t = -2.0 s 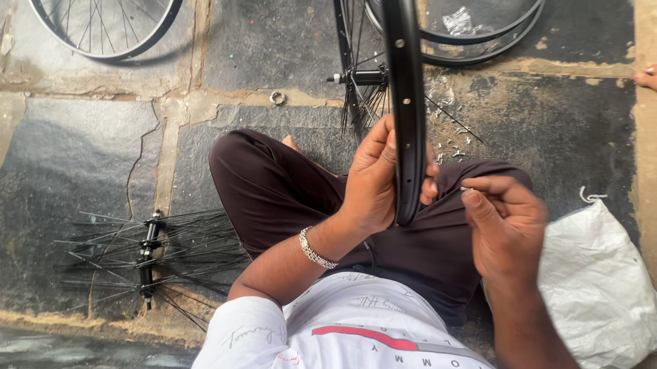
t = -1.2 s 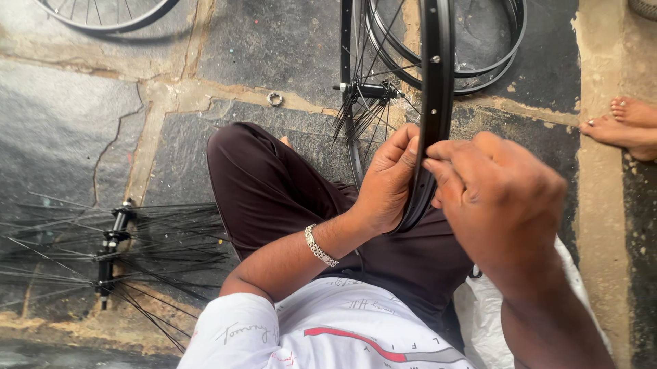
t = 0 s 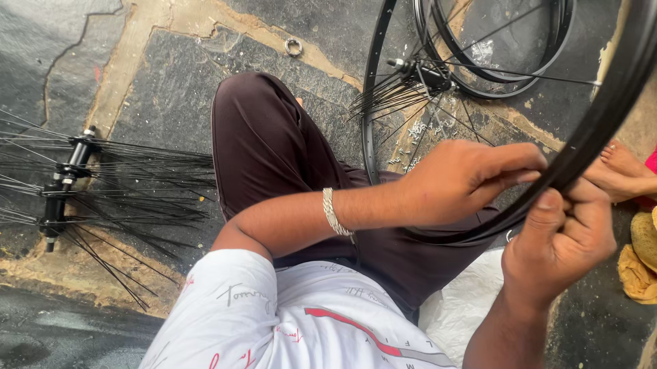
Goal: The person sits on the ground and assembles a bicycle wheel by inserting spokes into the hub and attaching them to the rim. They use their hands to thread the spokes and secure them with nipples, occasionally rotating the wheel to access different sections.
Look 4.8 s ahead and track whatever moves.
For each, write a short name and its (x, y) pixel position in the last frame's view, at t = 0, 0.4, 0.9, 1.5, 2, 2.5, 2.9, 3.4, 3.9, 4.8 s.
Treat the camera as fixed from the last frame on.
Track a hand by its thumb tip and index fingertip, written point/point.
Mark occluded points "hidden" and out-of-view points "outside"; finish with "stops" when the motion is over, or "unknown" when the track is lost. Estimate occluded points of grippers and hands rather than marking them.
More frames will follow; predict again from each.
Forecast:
black bicycle wheel with hub and spokes: (483, 87) (488, 87) (494, 87) (502, 81) (487, 87) (492, 91) (493, 93) (486, 93) (485, 93) (478, 97)
small silver spoke nipple: hidden hidden (548, 187) (541, 183) (544, 192) (546, 200) (551, 206) (554, 211) (556, 212) (557, 218)
left hand: (533, 181)/(538, 171) (547, 191)/(555, 178) (540, 189)/(546, 178) (535, 186)/(539, 176) (519, 193)/(530, 182) (517, 185)/(533, 178) (518, 204)/(559, 205) (525, 207)/(563, 208) (525, 209)/(559, 211) (517, 205)/(547, 205)
right hand: (548, 189)/(547, 180) (560, 198)/(558, 190) (555, 197)/(563, 203) (544, 196)/(559, 200) (531, 213)/(542, 205) (549, 217)/(557, 215) (555, 218)/(574, 215) (560, 209)/(582, 216) (562, 214)/(585, 219) (565, 222)/(582, 231)

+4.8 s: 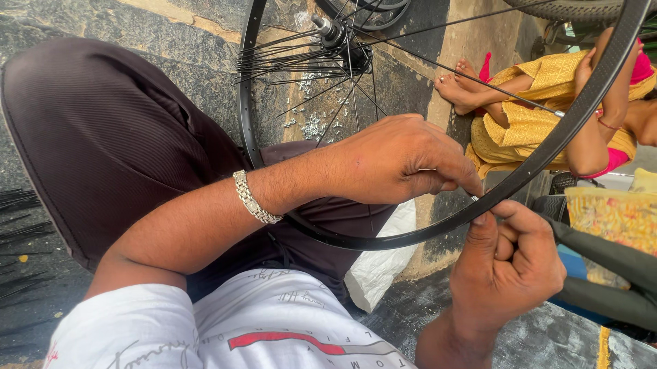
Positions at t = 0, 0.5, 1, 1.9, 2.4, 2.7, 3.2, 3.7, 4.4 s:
left hand: (446, 192)/(476, 192) (458, 191)/(466, 181) (462, 198)/(464, 178) (463, 202)/(477, 184) (464, 200)/(472, 188) (456, 203)/(469, 187) (457, 203)/(465, 189) (455, 203)/(464, 189) (454, 200)/(454, 191)
right hand: (485, 203)/(492, 207) (481, 197)/(494, 201) (481, 205)/(496, 207) (472, 205)/(500, 203) (472, 204)/(499, 203) (472, 207)/(499, 205) (467, 206)/(498, 204) (459, 204)/(491, 202) (459, 208)/(480, 207)

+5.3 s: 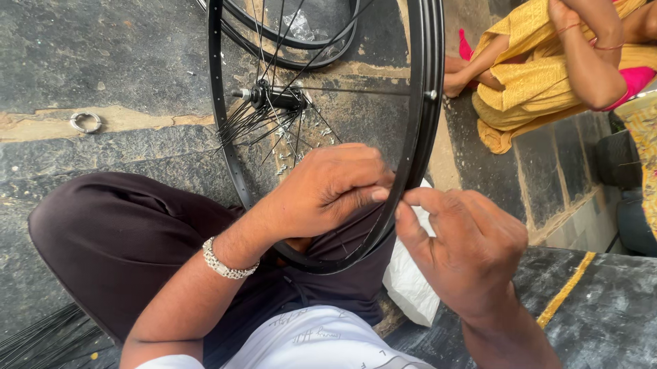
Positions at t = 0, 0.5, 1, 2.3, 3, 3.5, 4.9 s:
black bicycle wheel with hub and spokes: (313, 103) (323, 108) (331, 119) (330, 117) (329, 119) (332, 119) (328, 110)
left hand: (391, 199)/(388, 186) (393, 196)/(389, 184) (393, 186)/(385, 174) (361, 209)/(365, 215) (355, 201)/(357, 202) (354, 196)/(357, 199) (354, 192)/(354, 195)
right hand: (405, 206)/(419, 198) (354, 281)/(341, 282) (356, 265)/(348, 264) (397, 225)/(381, 219) (405, 230)/(399, 227) (394, 234)/(398, 226) (369, 218)/(384, 210)

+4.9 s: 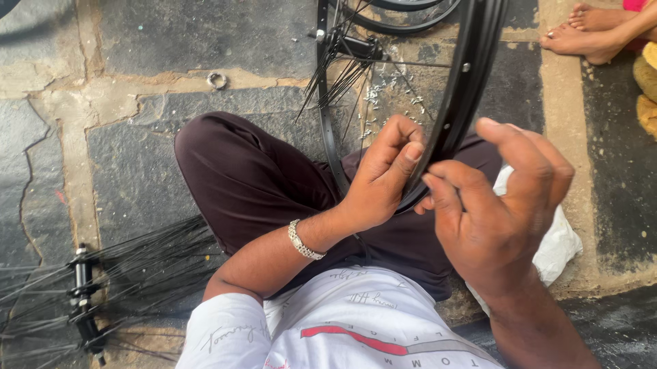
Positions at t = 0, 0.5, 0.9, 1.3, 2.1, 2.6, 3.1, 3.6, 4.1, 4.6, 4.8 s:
black bicycle wheel with hub and spokes: (390, 56) (403, 50) (417, 42) (421, 43) (420, 43) (419, 48) (422, 42) (409, 20) (391, 22) (404, 39) (408, 44)
left hand: (413, 148)/(417, 153) (393, 161)/(405, 152) (394, 154)/(420, 135) (398, 146)/(422, 133) (390, 137)/(407, 101) (389, 116)/(406, 95) (381, 131)/(398, 110) (410, 131)/(420, 123) (427, 141)/(439, 140) (413, 143)/(420, 133) (412, 145)/(423, 132)
right hand: (423, 175)/(439, 167) (411, 171)/(429, 157) (429, 171)/(443, 159) (442, 174)/(454, 158) (451, 167)/(464, 151) (470, 140)/(491, 124) (477, 138)/(496, 124) (474, 154)/(492, 136) (465, 160)/(480, 141) (455, 151)/(466, 149) (465, 156)/(475, 155)

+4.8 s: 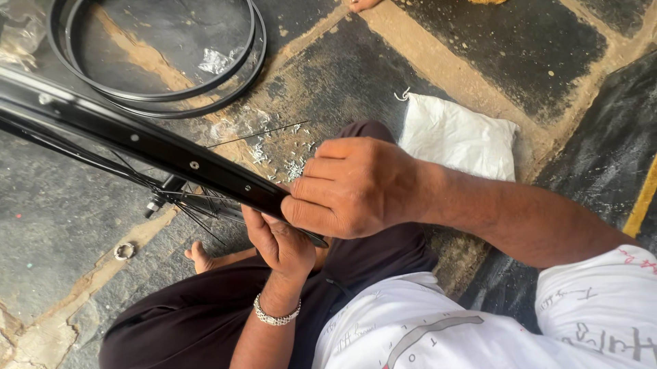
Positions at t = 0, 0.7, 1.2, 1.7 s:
left hand: (269, 214)/(277, 190) (279, 213)/(285, 190) (280, 212)/(290, 196) (286, 212)/(278, 206)

